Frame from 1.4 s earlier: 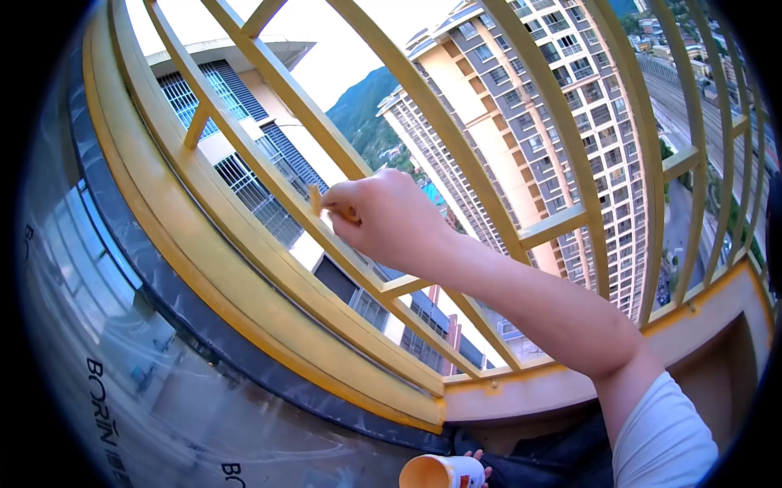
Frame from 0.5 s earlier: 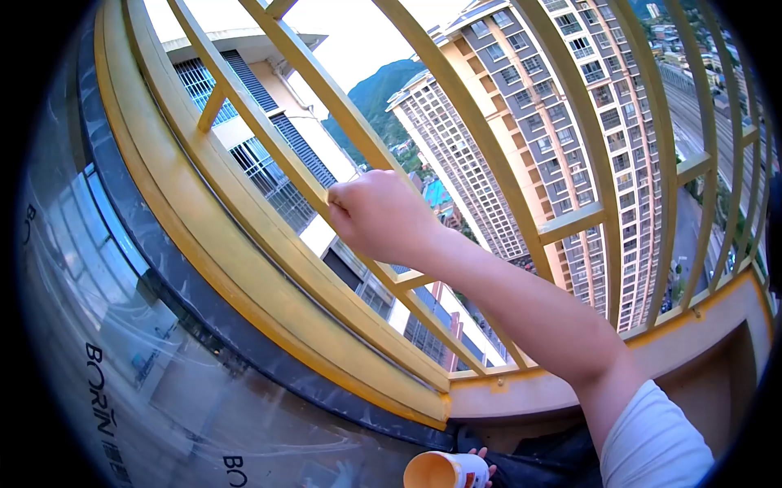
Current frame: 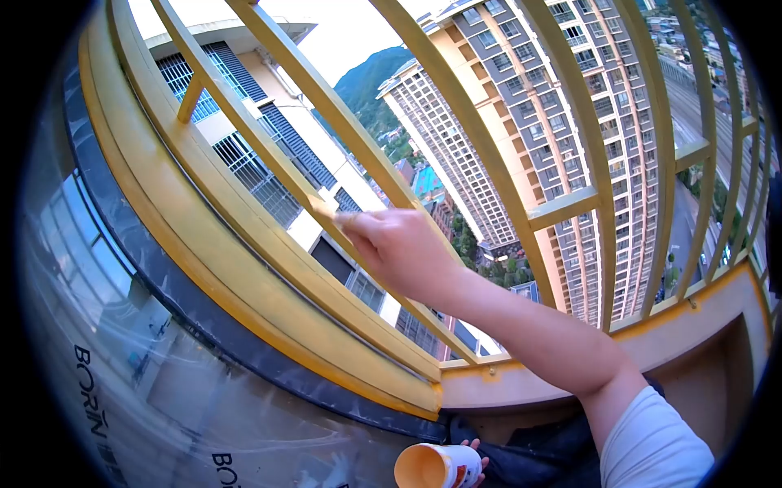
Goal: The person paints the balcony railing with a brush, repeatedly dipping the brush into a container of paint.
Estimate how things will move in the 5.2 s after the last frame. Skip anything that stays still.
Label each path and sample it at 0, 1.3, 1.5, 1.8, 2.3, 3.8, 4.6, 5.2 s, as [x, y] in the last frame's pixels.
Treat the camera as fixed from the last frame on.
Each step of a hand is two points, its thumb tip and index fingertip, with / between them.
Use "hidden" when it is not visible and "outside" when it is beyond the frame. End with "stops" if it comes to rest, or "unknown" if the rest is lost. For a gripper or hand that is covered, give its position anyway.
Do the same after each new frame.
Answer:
small paintbrush with yellow handle: [335, 218] [216, 100] [217, 97] [242, 134] [254, 145] [444, 446] [403, 286] [398, 263]
white tub of yellow paint: [435, 467] hidden hidden hidden hidden [458, 470] hidden hidden
right hand: [352, 232]/[347, 221] [227, 114]/[222, 103] [220, 105]/[227, 101] [245, 136]/[267, 139] [275, 154]/[271, 153] [451, 449]/[444, 449] [407, 298]/[401, 282] [397, 268]/[392, 261]

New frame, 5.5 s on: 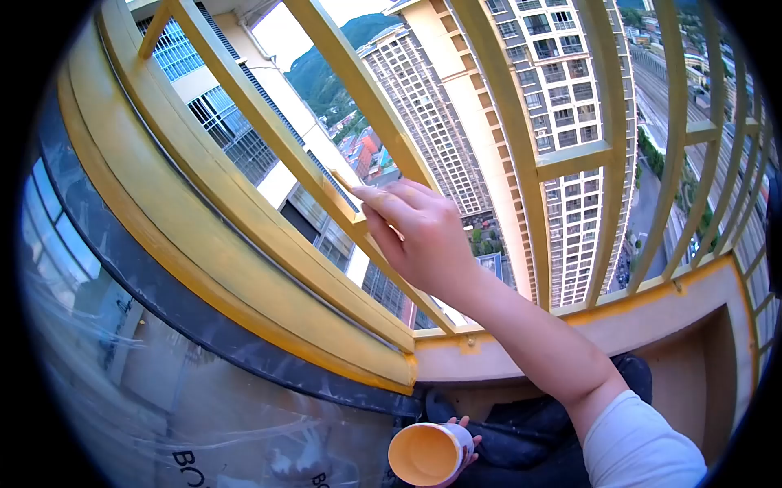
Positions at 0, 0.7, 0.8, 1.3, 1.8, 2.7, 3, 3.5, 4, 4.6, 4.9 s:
small paintbrush with yellow handle: [357, 192] [329, 207] [320, 159] [303, 175] [398, 185] [467, 161] [458, 135] [407, 141] [456, 217] [284, 140] [301, 153]
right hand: [365, 216]/[353, 198] [347, 231]/[331, 210] [335, 196]/[325, 172] [316, 192]/[300, 172] [429, 232]/[410, 196] [476, 187]/[463, 158] [472, 148]/[460, 126] [427, 143]/[419, 138] [483, 220]/[470, 219] [311, 148]/[301, 141] [307, 129]/[311, 132]

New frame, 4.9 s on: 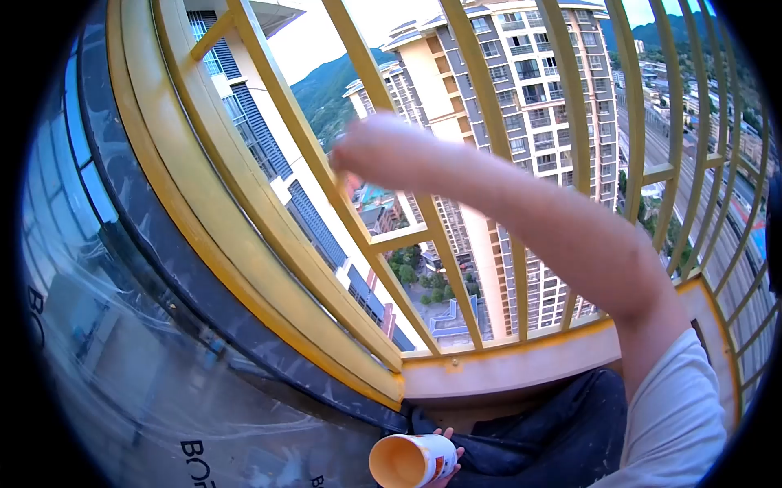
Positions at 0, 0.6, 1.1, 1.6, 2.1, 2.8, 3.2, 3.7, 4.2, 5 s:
small paintbrush with yellow handle: [345, 181] [344, 190] [374, 231] [383, 221] [377, 234] [370, 251] [391, 237] [412, 241] [400, 240] [381, 239]
right hand: [353, 162]/[354, 165] [355, 196]/[349, 193] [374, 223]/[381, 221] [383, 212]/[395, 215] [396, 220]/[401, 218] [378, 234]/[380, 234] [412, 221]/[408, 219] [405, 219]/[420, 223] [353, 221]/[352, 219] [394, 220]/[403, 225]

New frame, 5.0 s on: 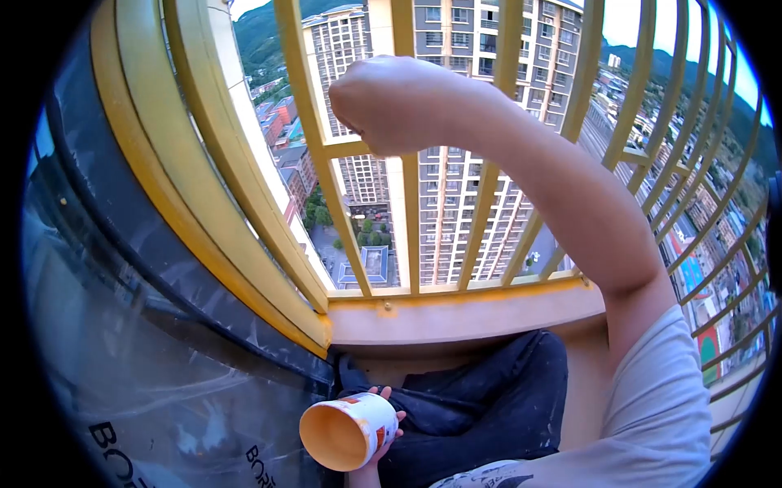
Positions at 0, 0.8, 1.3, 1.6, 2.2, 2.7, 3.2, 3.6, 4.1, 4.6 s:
small paintbrush with yellow handle: [354, 131] [428, 241] [467, 332] [434, 386] [397, 389] [388, 327] [342, 311] [338, 302] [341, 302] [348, 307]
white tub of yellow paint: [346, 432] [345, 430] [368, 420] [382, 414] [391, 411] [384, 428] [375, 435] [373, 433] [375, 445] [367, 434]
left hand: [332, 414]/[373, 390] [333, 414]/[374, 388] [344, 400]/[377, 380] [347, 407]/[367, 389] [342, 407]/[368, 388] [351, 403]/[378, 386] [377, 393]/[395, 385] [375, 390]/[394, 381] [370, 403]/[388, 391] [365, 389]/[410, 401]
right hand: [376, 110]/[386, 118] [443, 256]/[431, 237] [475, 336]/[472, 326] [431, 392]/[428, 381] [398, 394]/[401, 387] [397, 335]/[385, 325] [350, 327]/[342, 315] [346, 322]/[343, 313] [351, 322]/[342, 308] [355, 326]/[348, 312]

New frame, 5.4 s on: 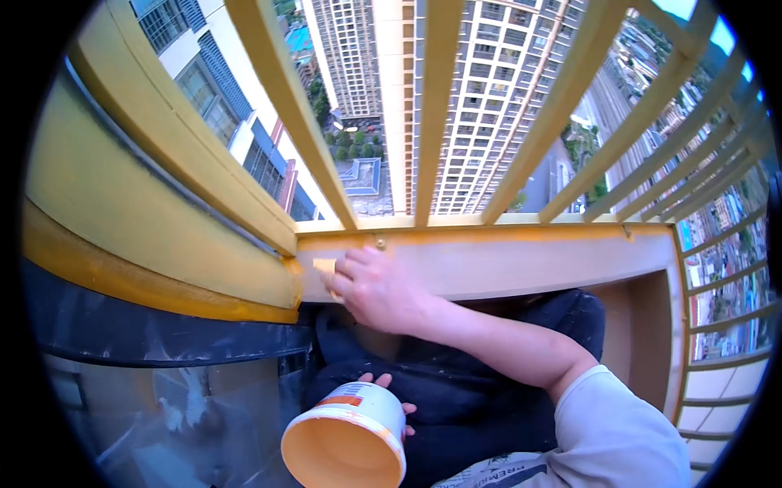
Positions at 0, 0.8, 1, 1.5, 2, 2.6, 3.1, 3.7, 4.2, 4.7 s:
small paintbrush with yellow handle: [330, 276] [494, 5] hidden [576, 384] [732, 375] [758, 332] [698, 335] [555, 366] [591, 358] hidden
white tub of yellow paint: [346, 439] [346, 419] [346, 423] [339, 425] [404, 448] [480, 408] [494, 357] [496, 342] [485, 334] [468, 334]
left hand: [344, 376]/[402, 392] [305, 414]/[355, 383] [303, 421]/[355, 386] [323, 425]/[368, 396] [394, 452]/[437, 402] [456, 384]/[503, 337] [457, 344]/[495, 319] [441, 353]/[487, 325] [434, 342]/[477, 317] [428, 345]/[474, 318]
right hand: [347, 293]/[344, 284] [515, 31]/outside unknown

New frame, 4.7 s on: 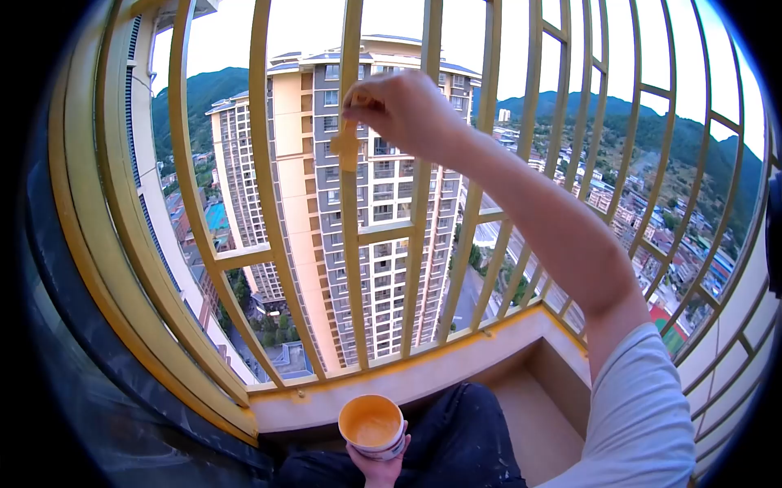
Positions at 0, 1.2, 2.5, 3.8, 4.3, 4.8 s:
small paintbrush with yellow handle: [351, 128] outside [285, 83] [360, 328] [369, 346] [370, 414]
right hand: [344, 116]/[351, 113] outside [302, 93]/[303, 93] [368, 340]/[360, 332] [379, 352]/[371, 345] [369, 418]/[368, 412]

